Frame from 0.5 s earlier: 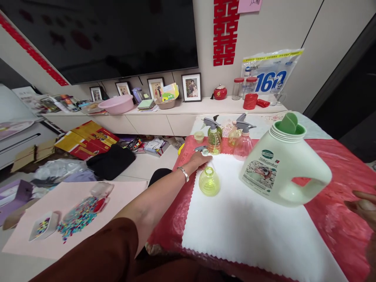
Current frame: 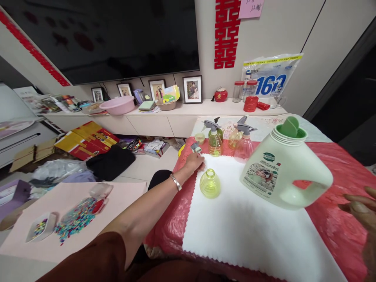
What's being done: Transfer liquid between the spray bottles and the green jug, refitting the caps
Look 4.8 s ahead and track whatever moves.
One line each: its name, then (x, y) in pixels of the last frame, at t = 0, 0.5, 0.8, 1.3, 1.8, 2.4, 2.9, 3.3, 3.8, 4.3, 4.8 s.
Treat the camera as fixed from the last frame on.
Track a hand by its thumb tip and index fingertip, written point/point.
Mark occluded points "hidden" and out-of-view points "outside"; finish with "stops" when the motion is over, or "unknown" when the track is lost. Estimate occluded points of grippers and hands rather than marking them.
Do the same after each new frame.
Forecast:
grey trigger spray head: (197, 149) (175, 130) (188, 140) (202, 154) (198, 156) (209, 163) (216, 166) (223, 164) (221, 167) (212, 168) (211, 170)
left hand: (207, 157)/(205, 159) (197, 143)/(194, 150) (206, 159)/(204, 166) (210, 172)/(210, 177) (209, 174)/(212, 171) (210, 176)/(215, 180) (212, 178)/(216, 183) (216, 179)/(219, 180) (218, 180)/(215, 169) (213, 178)/(212, 170) (214, 181)/(211, 172)

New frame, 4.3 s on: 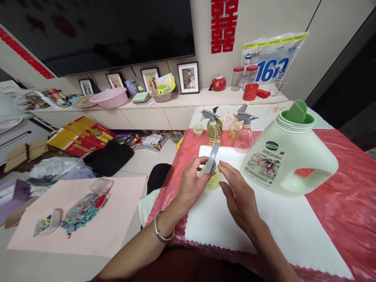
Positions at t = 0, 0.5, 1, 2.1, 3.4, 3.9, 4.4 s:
grey trigger spray head: (212, 159) (210, 161) (213, 164) (207, 168) (208, 165) stops
right hand: (224, 182)/(217, 167) (207, 184)/(214, 161) (206, 189)/(211, 167) (208, 191)/(213, 164) (208, 189)/(213, 166) stops

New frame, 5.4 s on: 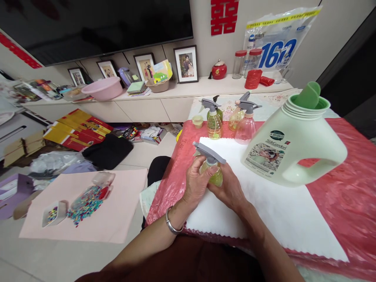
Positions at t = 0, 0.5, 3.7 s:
clear yellow spray bottle: (213, 174) (227, 171) (313, 113)
grey trigger spray head: (210, 154) (250, 142) (328, 98)
left hand: (217, 166)/(212, 159) (207, 164)/(217, 161) (212, 161)/(215, 161)
right hand: (207, 179)/(210, 160) (223, 184)/(229, 158) (324, 126)/(330, 125)

